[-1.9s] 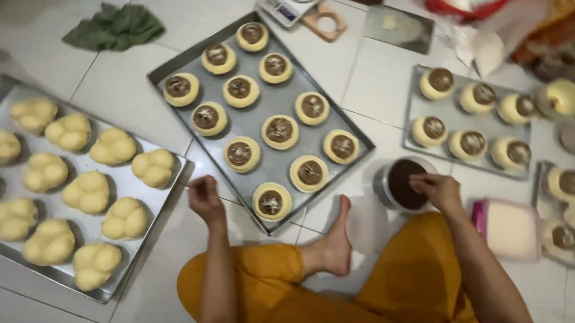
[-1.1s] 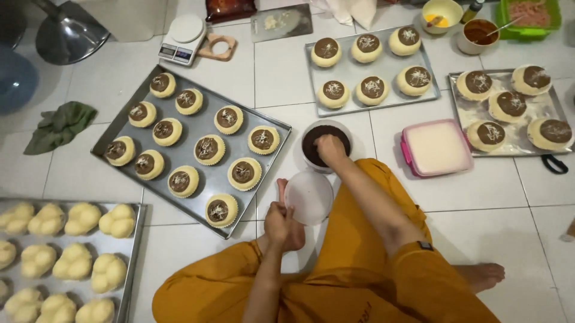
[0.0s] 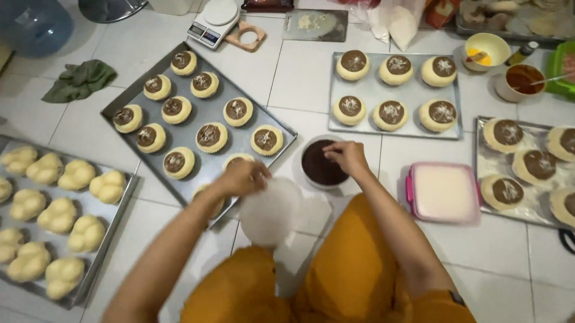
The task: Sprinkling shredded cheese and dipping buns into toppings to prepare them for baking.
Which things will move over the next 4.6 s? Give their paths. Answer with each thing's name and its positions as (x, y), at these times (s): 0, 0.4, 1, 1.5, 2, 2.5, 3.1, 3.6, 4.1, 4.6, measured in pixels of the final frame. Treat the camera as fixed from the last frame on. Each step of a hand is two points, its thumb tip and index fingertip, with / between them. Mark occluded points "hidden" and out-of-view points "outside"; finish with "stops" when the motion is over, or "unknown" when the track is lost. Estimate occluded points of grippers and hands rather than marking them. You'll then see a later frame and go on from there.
round translucent plastic lid: (270, 212) (301, 218) (297, 222) (296, 220) (295, 217) (297, 215) (295, 214) (296, 218) (303, 213) (297, 209)
square pink lidded container: (444, 192) (444, 192) (444, 192) (444, 192) (444, 192) (444, 192) (444, 192) (426, 175) (418, 150) (418, 150)
left hand: (262, 188)/(267, 180) (290, 201)/(293, 193) (283, 203)/(284, 201) (282, 202)/(284, 201) (277, 201)/(279, 201) (281, 199)/(281, 200) (277, 202)/(277, 201) (278, 203)/(277, 204) (287, 199)/(288, 200) (281, 197)/(281, 195)
right hand: (327, 157)/(324, 152) (331, 152)/(330, 147) (344, 101)/(342, 99) (383, 100)/(382, 98) (398, 102)/(396, 99) (447, 97)/(446, 93) (454, 127)/(472, 121) (440, 197)/(452, 206) (375, 156)/(380, 148) (320, 156)/(316, 157)

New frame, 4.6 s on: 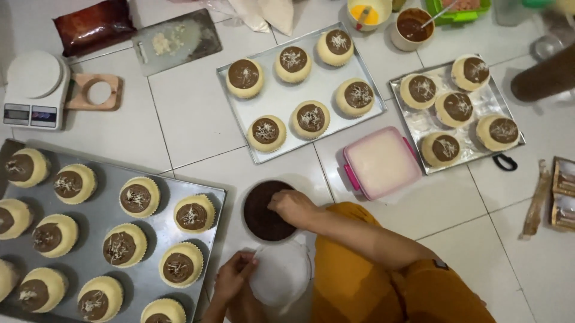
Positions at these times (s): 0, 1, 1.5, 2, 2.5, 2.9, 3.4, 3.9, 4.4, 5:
round translucent plastic lid: (279, 275) hidden hidden hidden hidden (267, 267) stops
round clear tub of chocolate sprinkles: (271, 211) (271, 211) (271, 211) (271, 211) (271, 211) (271, 211) (256, 201) (263, 199) (284, 186) (292, 182)
left hand: (255, 264)/(254, 259) (147, 162)/(154, 158) (158, 138)/(168, 137) (215, 108)/(215, 106) (249, 109)/(246, 95) (229, 182)/(227, 180) (230, 216)/(228, 201) (230, 215)/(228, 199) (246, 204)/(246, 189) (251, 203)/(251, 185)
right hand: (277, 209)/(273, 208) (251, 71)/(247, 67) (303, 56)/(299, 53) (350, 39)/(348, 36) (347, 37)/(350, 30) (260, 183)/(254, 183) (262, 202)/(257, 198) (377, 136)/(374, 126) (436, 148)/(435, 140) (424, 83)/(423, 77)

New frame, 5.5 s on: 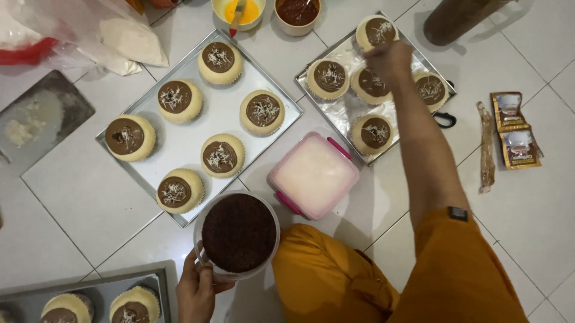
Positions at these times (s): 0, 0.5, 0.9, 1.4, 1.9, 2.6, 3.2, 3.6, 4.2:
round clear tub of chocolate sprinkles: (238, 234) (238, 232) (241, 232) (239, 232) (238, 229) (229, 223) (229, 239) (235, 229) (223, 248)
left hand: (205, 268)/(201, 245) (205, 269)/(199, 246) (208, 264)/(203, 244) (208, 264)/(204, 242) (202, 264)/(197, 242) (194, 263)/(190, 239) (192, 276)/(190, 257) (206, 266)/(202, 245) (200, 282)/(191, 265)
right hand: (366, 60)/(366, 57) (376, 71)/(377, 65) (292, 198)/(271, 194) (241, 240)/(234, 240) (418, 91)/(421, 86) (423, 61)/(424, 53) (383, 31)/(380, 23) (347, 47)/(341, 45) (217, 253)/(213, 250)

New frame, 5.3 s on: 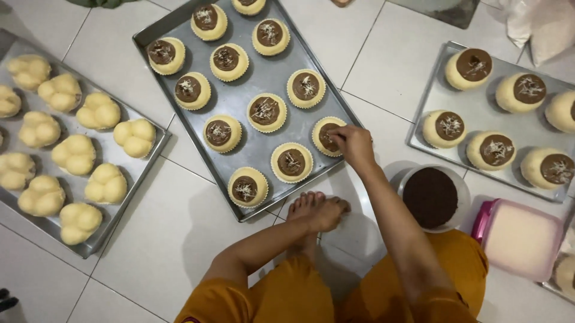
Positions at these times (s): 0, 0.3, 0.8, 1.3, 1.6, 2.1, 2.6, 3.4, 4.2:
left hand: (344, 217)/(343, 206) (344, 216)/(342, 204) (345, 214)/(346, 210) (344, 213)/(349, 209) (343, 214)/(349, 210) (336, 211)/(330, 205) (348, 211)/(328, 192) (334, 215)/(341, 209) (337, 209)/(344, 207)
right hand: (332, 139)/(331, 136) (312, 145)/(311, 142) (301, 154)/(298, 151) (433, 194)/(436, 190) (436, 194)/(439, 192) (296, 165)/(293, 161) (282, 106)/(281, 100) (284, 114)/(285, 100) (423, 179)/(426, 175)

